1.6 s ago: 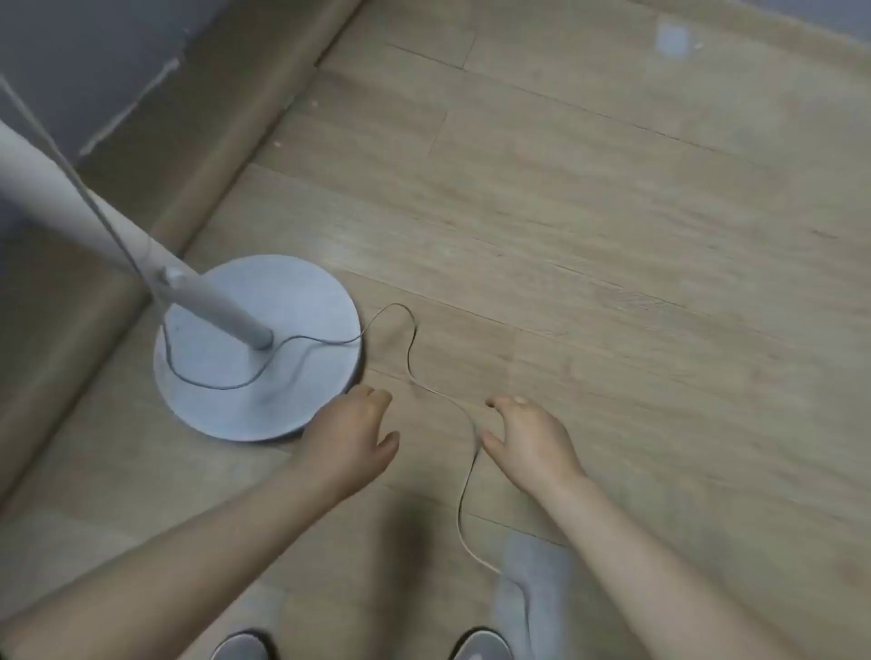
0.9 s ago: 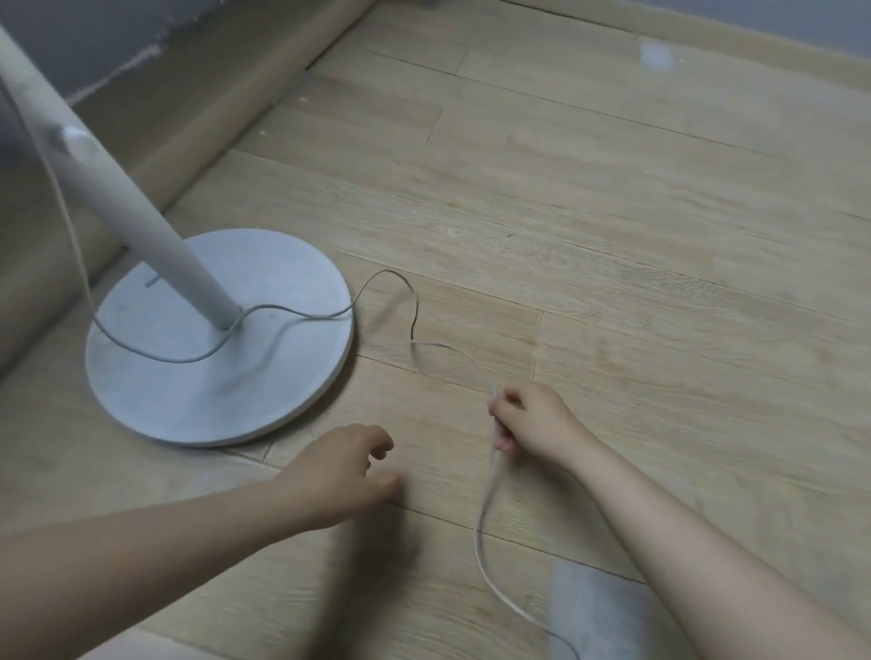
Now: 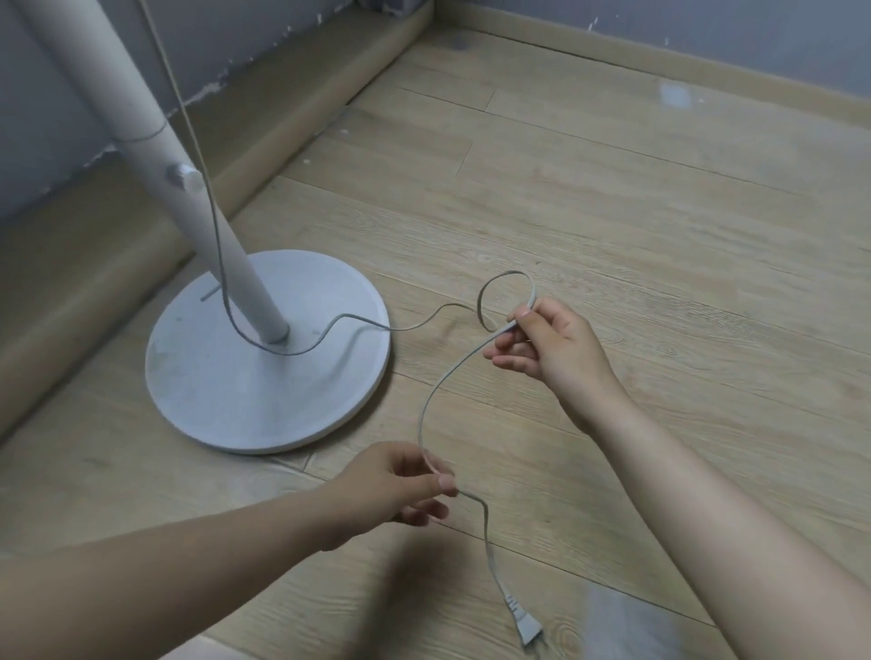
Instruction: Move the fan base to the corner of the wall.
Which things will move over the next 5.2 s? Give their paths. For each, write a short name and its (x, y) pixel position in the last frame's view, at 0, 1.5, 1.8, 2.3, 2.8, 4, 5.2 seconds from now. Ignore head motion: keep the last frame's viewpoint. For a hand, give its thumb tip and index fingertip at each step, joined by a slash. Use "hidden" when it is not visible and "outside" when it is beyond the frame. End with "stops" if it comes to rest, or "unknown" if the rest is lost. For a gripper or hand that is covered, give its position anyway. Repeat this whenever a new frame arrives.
white pedestal fan: (248, 293) (248, 293) (248, 293) (249, 291) (253, 293) (284, 261) outside
white power cord with plug: (487, 324) (284, 341) (280, 346) (281, 345) (284, 346) (305, 346) (337, 179)
left hand: (452, 479)/(449, 478) (191, 390)/(191, 401) (184, 391)/(182, 403) (199, 361)/(179, 376) (200, 354)/(159, 386) (190, 325)/(174, 354) (111, 91)/(110, 159)
right hand: (518, 306)/(508, 321) (318, 361)/(328, 371) (336, 337)/(391, 334) (314, 318)/(357, 322) (316, 307)/(374, 320) (347, 310)/(382, 328) (407, 103)/(429, 162)

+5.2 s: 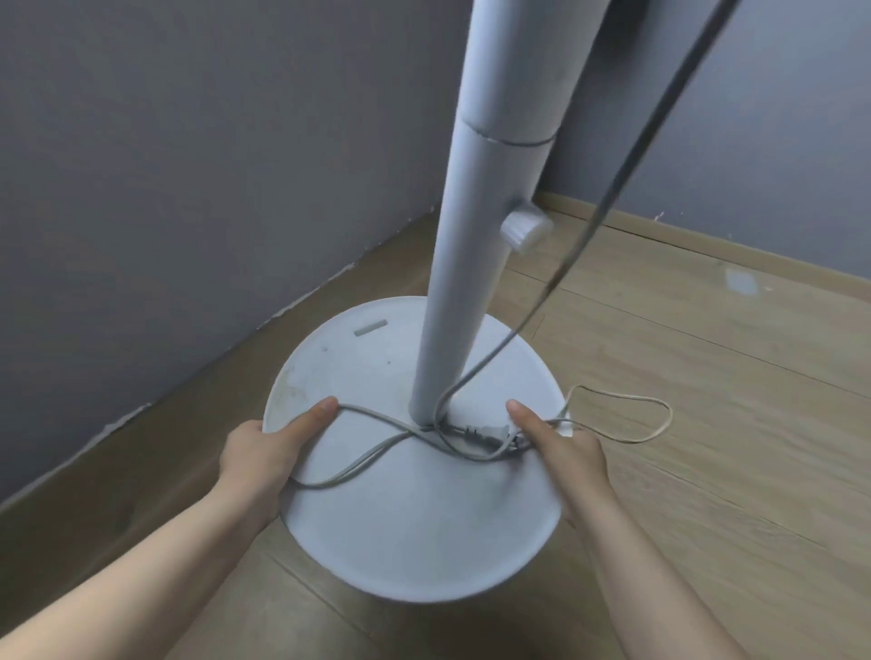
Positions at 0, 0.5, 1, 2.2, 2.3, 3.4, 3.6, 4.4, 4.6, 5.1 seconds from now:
white pedestal fan: (446, 347) outside hidden hidden hidden hidden hidden hidden hidden hidden
white power cord with plug: (449, 435) (600, 171) hidden hidden hidden hidden hidden hidden hidden hidden
left hand: (336, 397)/(318, 418) outside/(308, 117) unknown
right hand: (506, 405)/(515, 426) (752, 121)/(741, 209) unknown

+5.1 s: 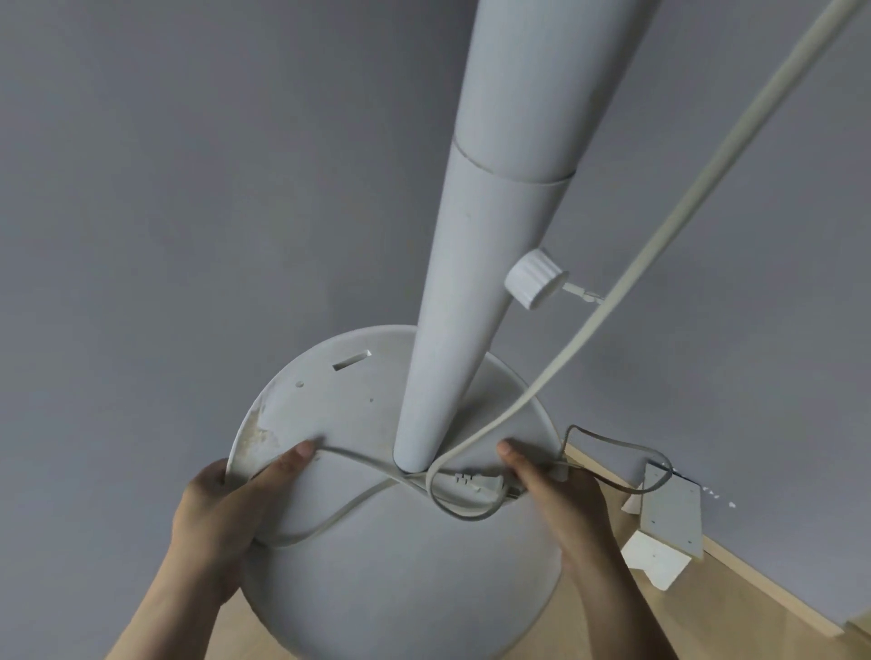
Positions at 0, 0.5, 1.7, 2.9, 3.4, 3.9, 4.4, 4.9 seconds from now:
white pedestal fan: (441, 378) (496, 296) (551, 224) (520, 209) (514, 225) (499, 265) (477, 326) (459, 390)
white power cord with plug: (431, 479) (490, 359) (551, 261) (536, 237) (537, 247) (522, 284) (496, 343) (476, 404)
left hand: (322, 448)/(297, 463) (427, 327)/(404, 348) (509, 242)/(496, 255) (514, 224)/(502, 242) (525, 247)/(523, 258) (508, 290)/(512, 297) (484, 353)/(480, 366) (465, 418)/(462, 429)
right hand: (504, 439)/(521, 481) (539, 337)/(544, 369) (578, 249)/(584, 263) (544, 227)/(548, 238) (533, 233)/(539, 248) (517, 269)/(524, 281) (492, 329)/(503, 335) (474, 389)/(481, 395)

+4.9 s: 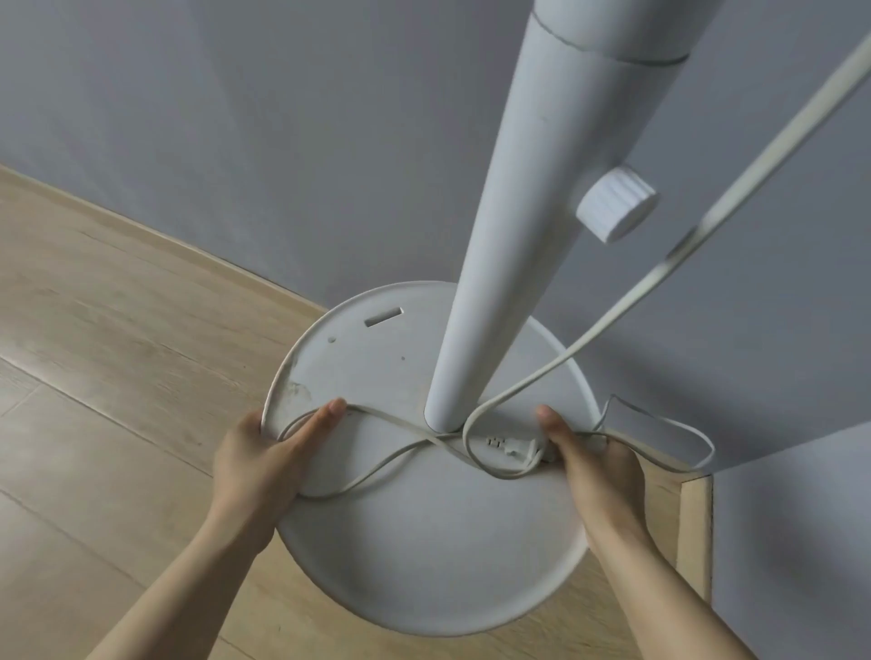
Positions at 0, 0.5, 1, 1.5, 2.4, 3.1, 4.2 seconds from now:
white pedestal fan: (478, 340) (456, 425) (432, 447) (437, 458) (420, 458) (404, 466) (418, 463)
white power cord with plug: (468, 435) (455, 488) (434, 499) (444, 508) (436, 510) (427, 519) (433, 511)
left hand: (343, 402)/(328, 416) (371, 468)/(356, 471) (356, 479)/(345, 490) (368, 490)/(354, 503) (364, 491)/(345, 513) (366, 494)/(344, 512) (371, 490)/(338, 502)
right hand: (541, 405)/(541, 446) (501, 467)/(505, 472) (475, 482)/(483, 493) (484, 493)/(493, 509) (477, 487)/(507, 490) stops

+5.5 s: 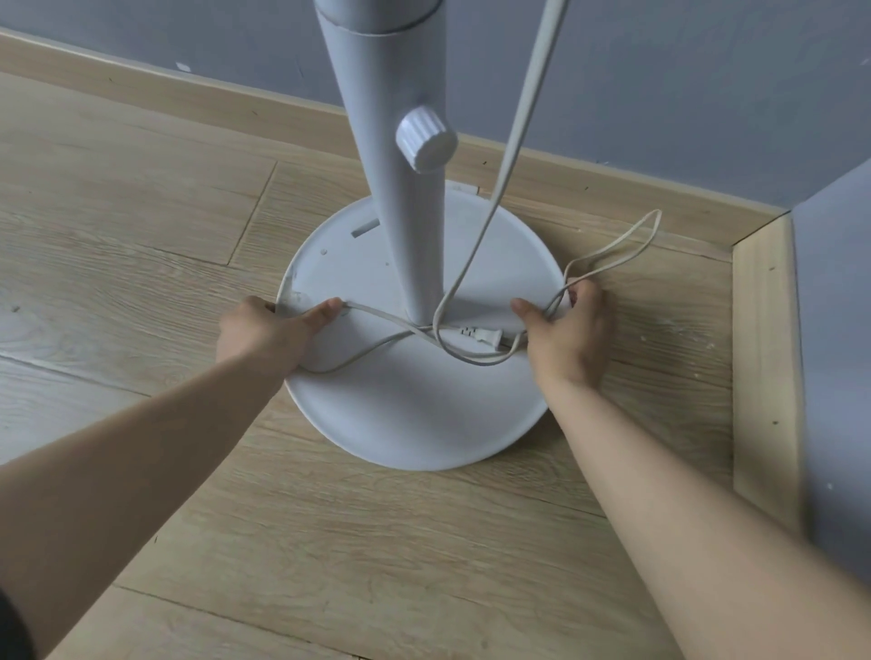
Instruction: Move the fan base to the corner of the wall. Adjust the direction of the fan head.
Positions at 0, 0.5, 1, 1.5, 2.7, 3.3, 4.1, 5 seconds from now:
white pedestal fan: (419, 272) (511, 274) (602, 284) (648, 285) (712, 292) (687, 277) hidden hidden
white power cord with plug: (441, 337) (514, 350) (580, 366) (599, 370) (603, 353) (611, 333) (737, 361) (737, 361)
left hand: (342, 295)/(291, 318) (407, 302)/(354, 329) (467, 305)/(408, 325) (495, 300)/(427, 323) (544, 325)/(466, 306) (547, 306)/(471, 290) outside/(737, 207) unknown
right hand: (516, 296)/(565, 288) (591, 320)/(607, 292) (652, 333)/(673, 310) (676, 341)/(696, 323) (710, 348)/(731, 331) (707, 305)/(724, 287) outside unknown

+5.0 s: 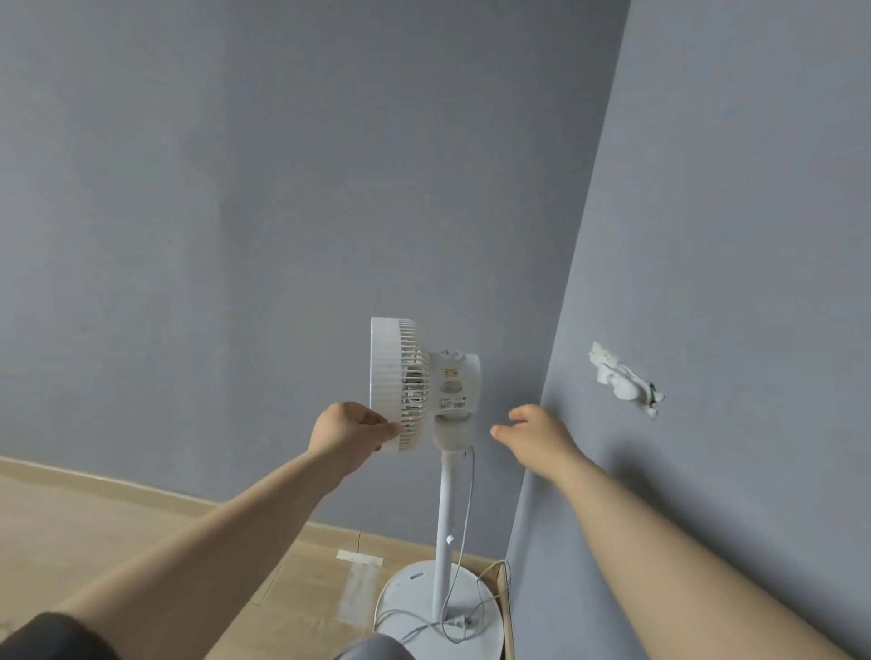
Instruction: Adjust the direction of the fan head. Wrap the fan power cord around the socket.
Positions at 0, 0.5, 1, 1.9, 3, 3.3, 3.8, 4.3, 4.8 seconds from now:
white pedestal fan: (446, 469) (446, 469) (423, 437) (446, 461) (447, 489) stops
white power cord with plug: (449, 619) (449, 619) (449, 619) (449, 619) (449, 619) (449, 619) (449, 619) (447, 597) (433, 600)
left hand: (397, 425)/(388, 432) (352, 344)/(353, 350) (340, 342)/(334, 346) (447, 322)/(420, 336) (423, 541)/(410, 519) (441, 579)/(430, 564) (418, 607)/(410, 596) (414, 613)/(406, 605) (433, 611)/(437, 621)
right hand: (490, 427)/(509, 411) (422, 391)/(445, 383) (375, 380)/(428, 348) (491, 400)/(503, 366) (518, 566)/(522, 562) (514, 593)/(512, 591) (471, 588)/(471, 584) (445, 561)/(446, 569) (442, 555)/(436, 564)

